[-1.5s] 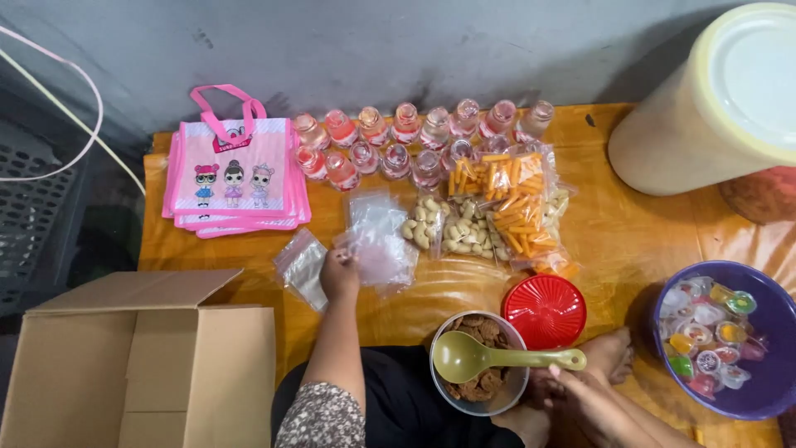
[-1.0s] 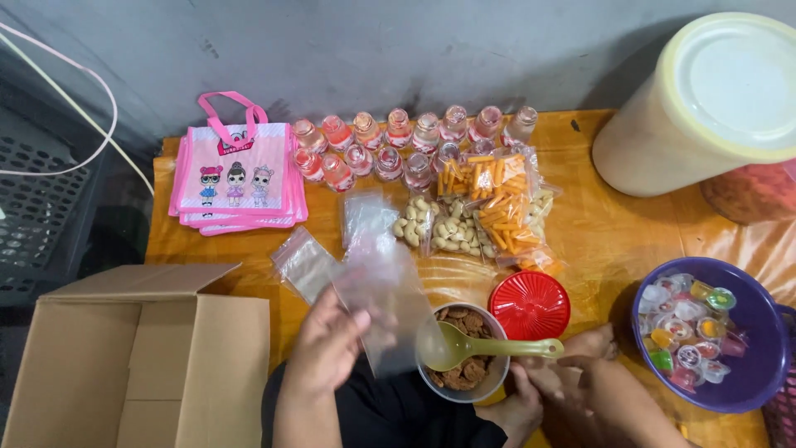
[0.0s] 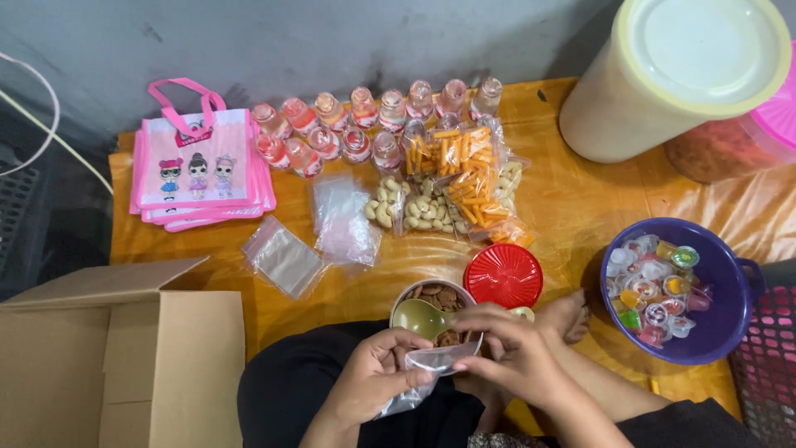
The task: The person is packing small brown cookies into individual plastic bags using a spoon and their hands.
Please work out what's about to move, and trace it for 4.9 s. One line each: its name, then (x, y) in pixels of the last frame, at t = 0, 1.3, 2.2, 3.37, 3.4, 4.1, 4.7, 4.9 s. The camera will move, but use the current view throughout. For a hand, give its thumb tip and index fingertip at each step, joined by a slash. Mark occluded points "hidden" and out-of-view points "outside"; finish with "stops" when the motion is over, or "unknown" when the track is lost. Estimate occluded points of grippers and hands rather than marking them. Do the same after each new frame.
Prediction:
olive green plastic spoon: (438, 320) (438, 320) (452, 338) (472, 355) (473, 353) (477, 344) stops
small clear zip bag: (420, 373) (424, 413) (359, 366) (371, 354) (371, 355) (373, 352) (384, 374) (385, 376)
left hand: (426, 381)/(427, 349) (419, 447)/(417, 363) (370, 349)/(356, 328) (394, 349)/(372, 321) (394, 349)/(372, 321) (395, 349)/(372, 320) (408, 377)/(390, 335) (408, 378)/(393, 339)
right hand: (456, 370)/(453, 329) (463, 418)/(462, 417) (519, 350)/(521, 302) (485, 365)/(474, 353) (487, 363)/(477, 351) (494, 346)/(477, 341) (503, 328)/(485, 322) (497, 346)/(484, 334)

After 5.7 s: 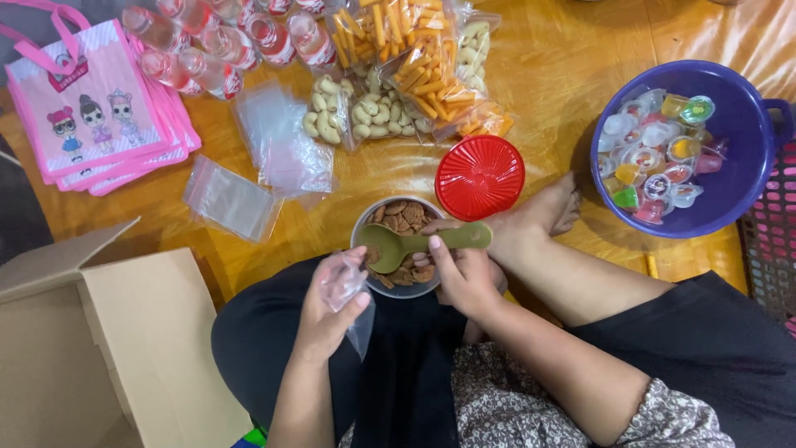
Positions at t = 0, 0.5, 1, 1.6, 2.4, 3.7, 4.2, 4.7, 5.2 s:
olive green plastic spoon: (417, 244) (420, 283) (415, 258) (401, 258) (401, 264) (435, 236) (391, 302) (437, 264) (442, 238)
small clear zip bag: (350, 299) (342, 275) (320, 272) (326, 272) (332, 268) (336, 274) (342, 277) (333, 273) (330, 280)
left hand: (373, 295)/(354, 262) (373, 273)/(327, 244) (355, 267)/(307, 241) (356, 270)/(317, 241) (366, 274)/(327, 242) (370, 278)/(332, 245) (376, 281)/(340, 245) (367, 275)/(329, 243) (344, 274)/(320, 237)
right hand: (437, 239)/(426, 231) (446, 321)/(429, 296) (416, 269)/(413, 250) (407, 263)/(402, 253) (429, 314)/(417, 293) (457, 214)/(447, 222) (398, 347)/(393, 323) (439, 276)/(437, 268) (455, 216)/(451, 231)

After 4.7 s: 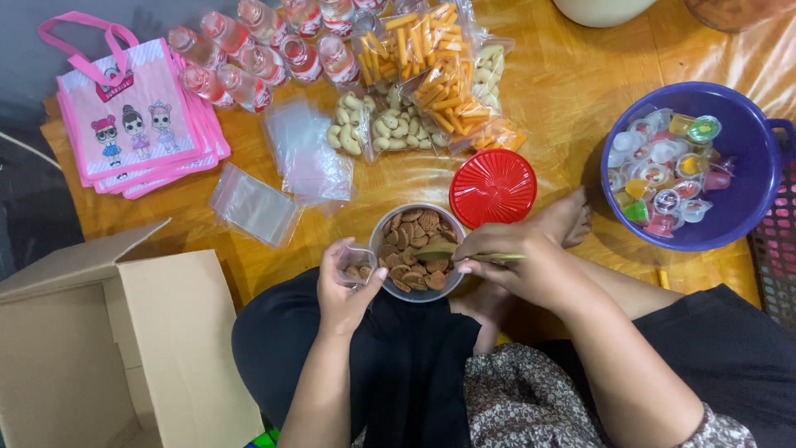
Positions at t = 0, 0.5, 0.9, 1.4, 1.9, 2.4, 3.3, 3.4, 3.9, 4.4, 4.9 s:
olive green plastic spoon: (460, 255) (462, 237) (465, 218) (416, 287) (439, 228) stops
small clear zip bag: (357, 270) (354, 276) (342, 290) (374, 313) (348, 289) (371, 301) (402, 289) (403, 289) (407, 282) (411, 283) (397, 281)
left hand: (389, 272)/(354, 241) (368, 269)/(346, 235) (317, 283)/(351, 244) (355, 321)/(397, 281) (292, 272)/(350, 230) (332, 296)/(389, 266) (403, 282)/(404, 279) (397, 267)/(401, 262) (396, 270)/(398, 264) (409, 275)/(410, 267) (371, 275)/(373, 276)
right hand: (462, 267)/(460, 260) (474, 216)/(470, 231) (505, 192)/(486, 199) (436, 314)/(424, 303) (475, 211)/(478, 219) (483, 226)/(532, 198) (426, 268)/(424, 262) (426, 268)/(424, 260) (422, 272)/(420, 267) (419, 275)/(419, 266) (402, 281)/(423, 272)

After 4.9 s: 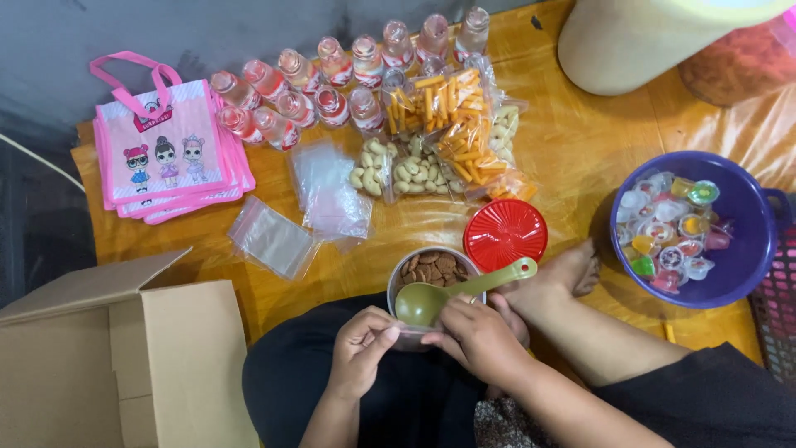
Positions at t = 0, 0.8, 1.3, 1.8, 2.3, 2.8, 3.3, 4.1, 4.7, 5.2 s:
olive green plastic spoon: (455, 291) (455, 291) (455, 291) (455, 291) (455, 291) (455, 291) (455, 291) (455, 291) (449, 297) (446, 327)
small clear zip bag: (414, 336) (406, 124) (408, 139) stops
small clear zip bag: hidden (337, 206) (327, 214) (409, 355) (428, 381) (404, 386) (393, 340) (384, 363) (355, 309) (353, 313)
left hand: (395, 334)/(397, 335) (337, 218)/(307, 215) (316, 229)/(308, 209) (402, 330)/(399, 325) (416, 353)/(417, 350) (402, 337)/(407, 337) (395, 353)/(401, 313) (398, 398)/(412, 338) (367, 296)/(350, 270) (368, 305)/(352, 271)
right hand: (425, 342)/(446, 333) (427, 126)/(455, 104) (445, 246)/(452, 214) (440, 340)/(427, 315) (448, 371)/(423, 349) (439, 385)/(435, 365) (425, 349)/(417, 341) (420, 416)/(384, 377) (452, 296)/(454, 282) (447, 340)/(443, 330)

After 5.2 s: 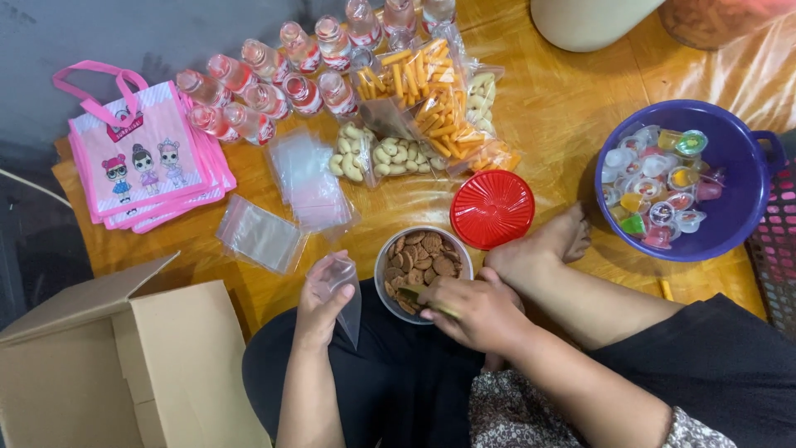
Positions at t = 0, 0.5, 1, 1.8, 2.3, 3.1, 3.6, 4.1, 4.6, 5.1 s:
olive green plastic spoon: (429, 300) (439, 280) (437, 283) (455, 270) (454, 268) (441, 281) (452, 276) (463, 239) (430, 270) (451, 254)
small clear zip bag: (342, 296) (415, 347) (411, 349) (373, 296) (356, 293) (353, 293) (358, 294) (367, 294) (358, 289) (357, 291)
left hand: (355, 287)/(338, 256) (425, 378)/(420, 332) (420, 374)/(412, 334) (403, 303)/(365, 274) (386, 294)/(351, 267) (382, 295)/(352, 267) (387, 299)/(357, 269) (400, 305)/(367, 267) (392, 297)/(361, 267) (387, 296)/(360, 268)
right hand: (429, 313)/(425, 303) (446, 269)/(439, 265) (444, 273)/(439, 271) (471, 273)/(455, 265) (458, 275)/(442, 262) (441, 291)/(434, 281) (445, 278)/(452, 274) (489, 208)/(481, 218) (447, 291)/(436, 280) (455, 250)/(456, 250)

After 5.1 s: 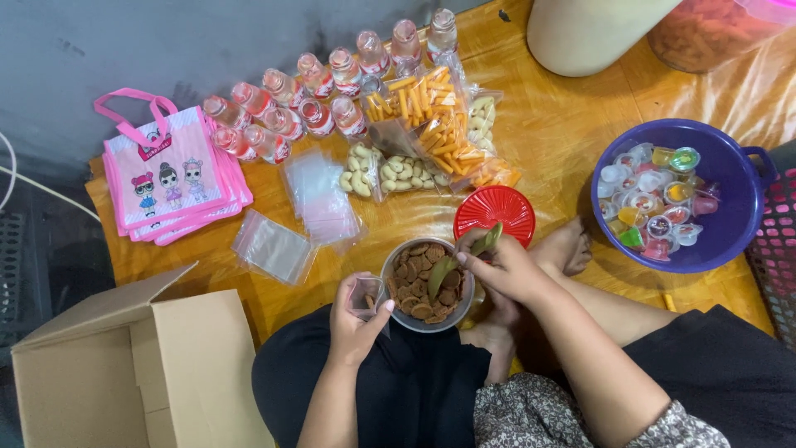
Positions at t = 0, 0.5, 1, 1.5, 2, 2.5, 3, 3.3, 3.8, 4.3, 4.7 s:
olive green plastic spoon: (458, 260) (459, 267) (465, 246) (438, 285) (438, 307) (433, 312) (445, 283) (456, 271) (450, 261) (446, 265) (449, 274)
small clear zip bag: (368, 299) (370, 297) (377, 297) (360, 297) (356, 307) (363, 309) (364, 311) (368, 312) (354, 315) (385, 346) (421, 345)
left hand: (397, 304)/(371, 277) (398, 303)/(373, 276) (408, 309)/(380, 277) (385, 307)/(361, 279) (379, 315)/(360, 286) (384, 318)/(366, 288) (386, 322)/(366, 290) (392, 322)/(366, 289) (364, 321)/(338, 282) (341, 323)/(395, 301) (389, 339)/(420, 294)
right hand: (462, 259)/(463, 258) (453, 260)/(461, 259) (490, 216)/(478, 223) (447, 296)/(446, 292) (441, 321)/(440, 310) (427, 325)/(428, 313) (464, 261)/(452, 273) (482, 265)/(467, 262) (465, 254)/(459, 247) (498, 229)/(546, 208) (441, 313)/(436, 304)

